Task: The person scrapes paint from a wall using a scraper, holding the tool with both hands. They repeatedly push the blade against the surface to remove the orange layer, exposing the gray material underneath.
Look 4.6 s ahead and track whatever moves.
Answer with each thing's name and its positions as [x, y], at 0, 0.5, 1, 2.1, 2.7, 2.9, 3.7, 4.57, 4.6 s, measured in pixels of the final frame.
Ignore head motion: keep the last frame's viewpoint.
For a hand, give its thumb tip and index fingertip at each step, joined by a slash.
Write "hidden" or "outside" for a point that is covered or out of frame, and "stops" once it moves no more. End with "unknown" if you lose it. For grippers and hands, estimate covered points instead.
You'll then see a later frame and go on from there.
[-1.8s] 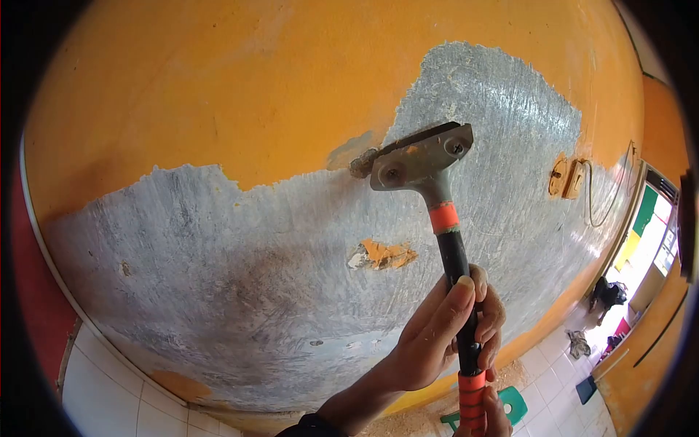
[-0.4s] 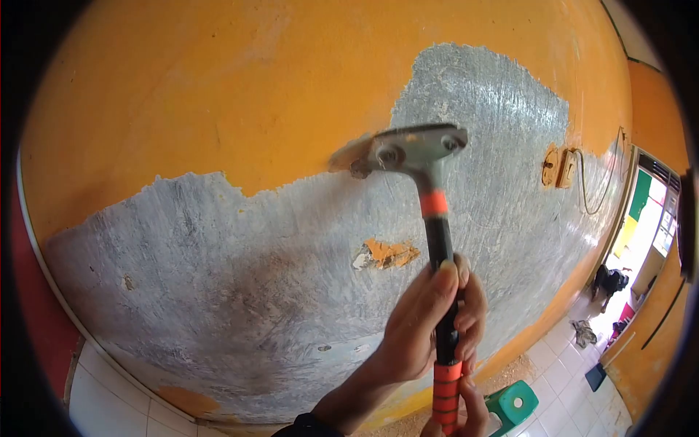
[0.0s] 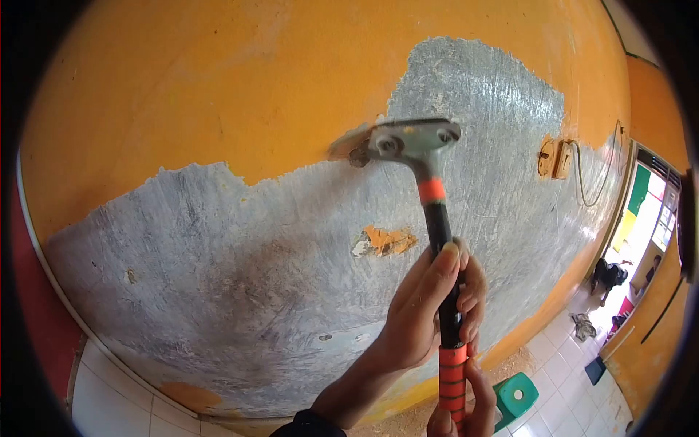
paint scraper with black and orange handle: [442, 249] [442, 234] [446, 232] [455, 218] [467, 211] [470, 200] [471, 212] [446, 234] [438, 234]
left hand: [445, 248]/[469, 266] [442, 231]/[471, 248] [447, 226]/[476, 247] [452, 204]/[484, 225] [468, 193]/[495, 218] [467, 189]/[497, 214] [465, 193]/[498, 216] [471, 189]/[459, 184] [465, 187]/[451, 187]
right hand: [449, 417]/[473, 366] [450, 407]/[475, 358] [460, 427]/[484, 364] [470, 416]/[494, 346] [482, 406]/[511, 338] [483, 403]/[515, 332] [485, 390]/[511, 323] [495, 366]/[441, 338] [481, 367]/[428, 338]

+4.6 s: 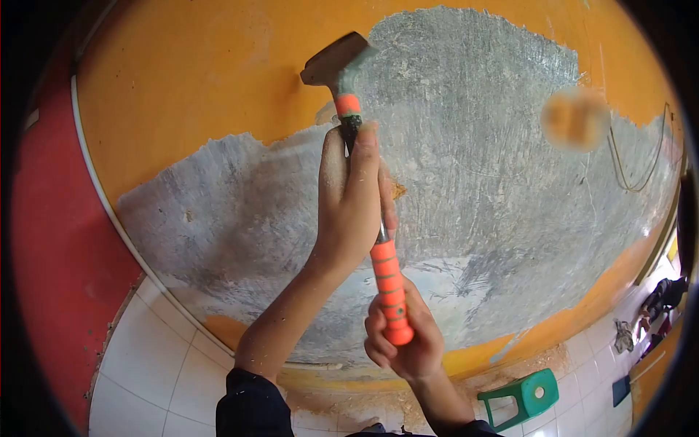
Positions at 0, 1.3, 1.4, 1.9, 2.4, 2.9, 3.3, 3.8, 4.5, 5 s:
paint scraper with black and orange handle: [364, 169] [337, 166] [329, 155] [326, 149] [340, 145] [363, 110] [384, 129] [384, 124] [386, 99] [385, 103]
left hand: [367, 131]/[381, 134] [345, 111]/[367, 118] [338, 98]/[350, 122] [344, 88]/[345, 124] [355, 86]/[359, 124] [364, 61]/[366, 101] [383, 75]/[386, 112] [382, 70]/[388, 110] [382, 45]/[390, 81] [384, 50]/[390, 86]
right hand: [418, 305]/[381, 267] [360, 322]/[382, 254] [353, 323]/[378, 251] [343, 329]/[371, 245] [365, 324]/[384, 242] [415, 294]/[419, 215] [433, 306]/[436, 222] [441, 299]/[434, 213] [456, 284]/[441, 193] [458, 286]/[440, 199]

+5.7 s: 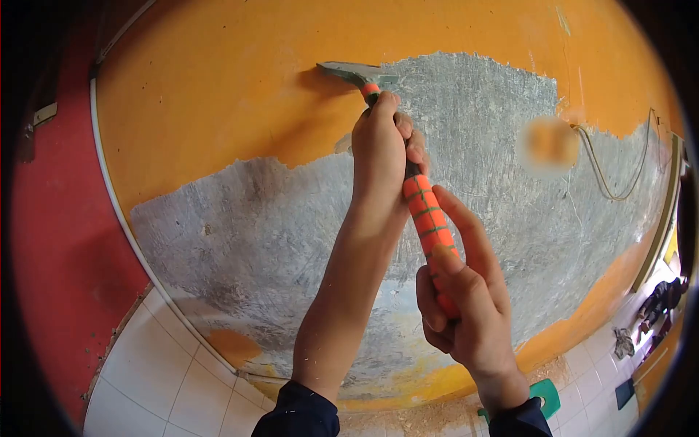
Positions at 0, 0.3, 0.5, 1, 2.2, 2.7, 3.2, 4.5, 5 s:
paint scraper with black and orange handle: [395, 140] [392, 141] [390, 136] [375, 222] [337, 227] [336, 224] [338, 217] stops
left hand: [389, 99]/[394, 126] [390, 99]/[395, 130] [388, 95]/[392, 122] [365, 185]/[385, 184] [330, 219]/[355, 206] [325, 224]/[346, 217] [331, 215]/[348, 213] [334, 207]/[351, 210] [335, 209]/[354, 213]
right hand: [453, 256]/[436, 205] [451, 257]/[433, 203] [439, 258]/[430, 206] [399, 324]/[413, 281] [358, 333]/[366, 298] [352, 339]/[364, 303] [353, 336]/[367, 296] [355, 330]/[369, 281] [353, 338]/[363, 293]

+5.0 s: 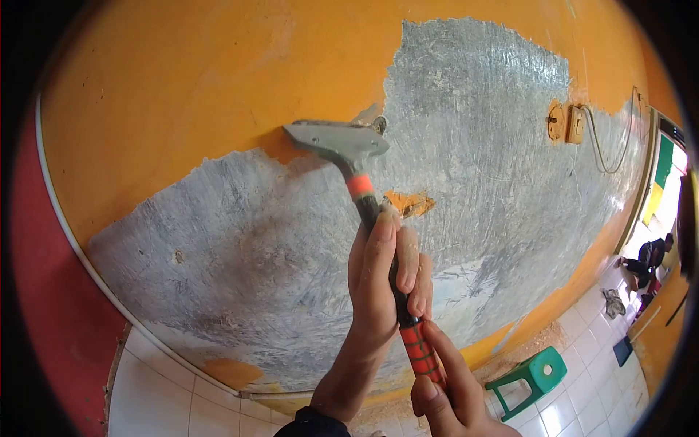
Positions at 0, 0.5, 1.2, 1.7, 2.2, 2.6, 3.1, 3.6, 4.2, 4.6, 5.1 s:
paint scraper with black and orange handle: [377, 232] [363, 227] [328, 220] [320, 226] [335, 217] [347, 210] [358, 211] [375, 225] [386, 233] [377, 230] [383, 227]
left hand: [379, 221]/[407, 224] [365, 213]/[390, 228] [335, 205]/[345, 240] [331, 215]/[340, 245] [355, 203]/[364, 234] [360, 192]/[368, 228] [371, 192]/[377, 235] [386, 215]/[406, 223] [385, 222]/[406, 227] [381, 221]/[401, 227] [389, 216]/[410, 222]
right hand: [429, 386]/[426, 327] [398, 384]/[415, 324] [317, 392]/[355, 331] [306, 396]/[347, 333] [344, 402]/[363, 326] [343, 400]/[382, 331] [351, 393]/[387, 322] [392, 390]/[415, 322] [423, 351]/[437, 311] [413, 354]/[421, 312] [429, 356]/[435, 308]

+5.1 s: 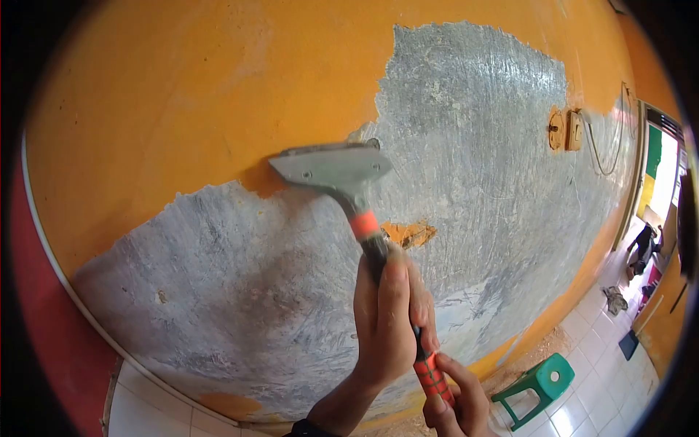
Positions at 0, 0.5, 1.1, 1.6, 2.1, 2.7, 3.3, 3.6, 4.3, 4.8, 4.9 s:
paint scraper with black and orange handle: [382, 269] [413, 250] [402, 286] [385, 313] [391, 317] [368, 321] [371, 301] [375, 283] [386, 296] stops
left hand: [390, 259]/[414, 263] [420, 225]/[442, 231] [401, 219]/[416, 268] [398, 223]/[403, 281] [397, 230]/[414, 239] [370, 261]/[396, 267] [374, 251]/[399, 254] [376, 239]/[400, 242] [382, 266]/[409, 270] [376, 287]/[399, 285] [376, 292]/[402, 288]
right hand: [439, 402]/[444, 352] [477, 403]/[466, 335] outside/[451, 364] outside/[436, 380] outside/[438, 385] outside/[417, 389] outside/[418, 373] [422, 430]/[431, 361] [446, 414]/[439, 354] [442, 399]/[448, 365] [445, 406]/[447, 370]

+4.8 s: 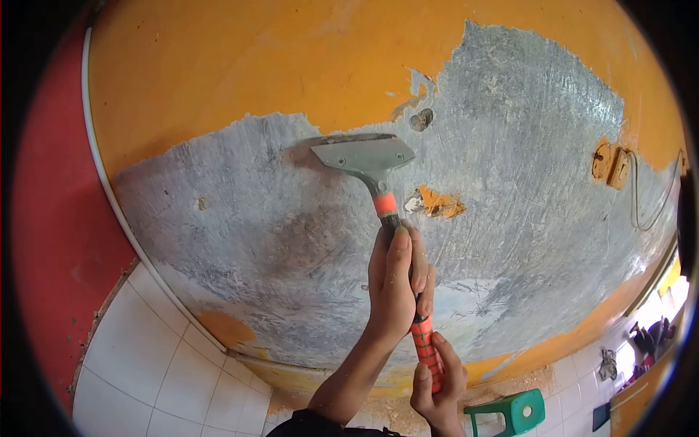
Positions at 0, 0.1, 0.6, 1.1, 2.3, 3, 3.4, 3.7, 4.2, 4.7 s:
paint scraper with black and orange handle: [399, 246] [399, 247] [401, 228] [394, 217] [400, 225] [400, 220] [403, 212] [398, 208] [408, 203] [409, 191]
left hand: [398, 231]/[419, 238] [397, 235]/[420, 241] [402, 220]/[423, 227] [399, 205]/[421, 213] [411, 212]/[430, 226] [407, 212]/[423, 224] [413, 198]/[429, 211] [410, 194]/[428, 209] [423, 189]/[434, 213] [418, 173]/[434, 196]
right hand: [422, 367]/[438, 335] [422, 374]/[435, 340] [432, 380]/[444, 344] [426, 391]/[447, 347] [436, 387]/[450, 332] [434, 386]/[446, 338] [424, 386]/[443, 334] [422, 388]/[443, 332] [436, 392]/[456, 328] [424, 375]/[457, 329]

